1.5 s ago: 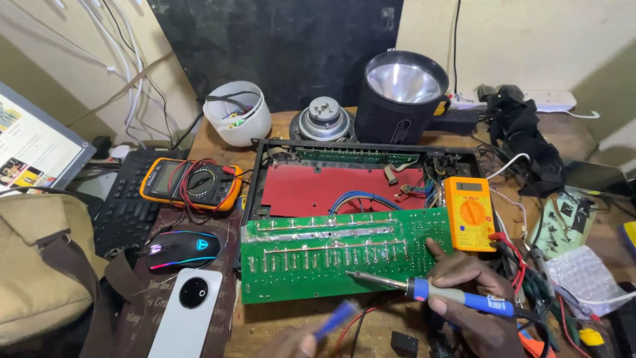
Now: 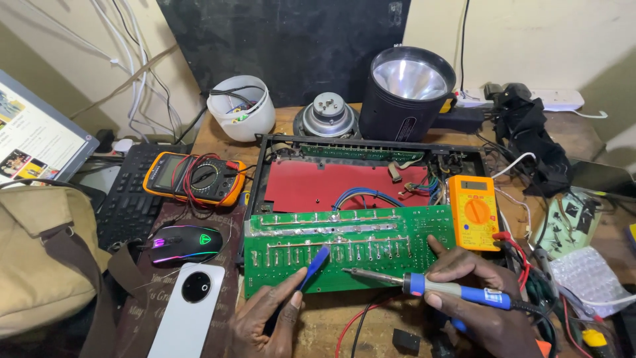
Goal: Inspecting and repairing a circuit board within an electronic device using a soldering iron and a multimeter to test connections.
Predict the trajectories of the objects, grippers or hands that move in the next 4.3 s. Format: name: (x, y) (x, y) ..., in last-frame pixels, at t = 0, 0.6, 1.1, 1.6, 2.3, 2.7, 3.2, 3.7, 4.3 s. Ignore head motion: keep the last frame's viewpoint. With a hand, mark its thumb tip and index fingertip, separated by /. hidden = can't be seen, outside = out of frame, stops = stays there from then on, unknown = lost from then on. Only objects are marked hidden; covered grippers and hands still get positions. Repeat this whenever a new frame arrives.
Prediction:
blue and grey soldering iron: (429, 287) (430, 288) (450, 283) (435, 286) (425, 286) (447, 276) (434, 283) (423, 283) (422, 281)
blue toothbrush: (300, 283) (309, 270) (311, 283) (314, 296) (301, 279) (368, 345) (345, 322) (280, 265) (289, 257)
left hand: (298, 295)/(302, 267) (304, 282)/(305, 256) unknown
right hand: (428, 297)/(432, 284) (429, 298)/(435, 287) (472, 297)/(465, 279) (440, 295)/(442, 281) (430, 295)/(433, 282) (468, 289)/(462, 271) (440, 288)/(442, 274) (427, 292)/(430, 277) (422, 290)/(428, 277)

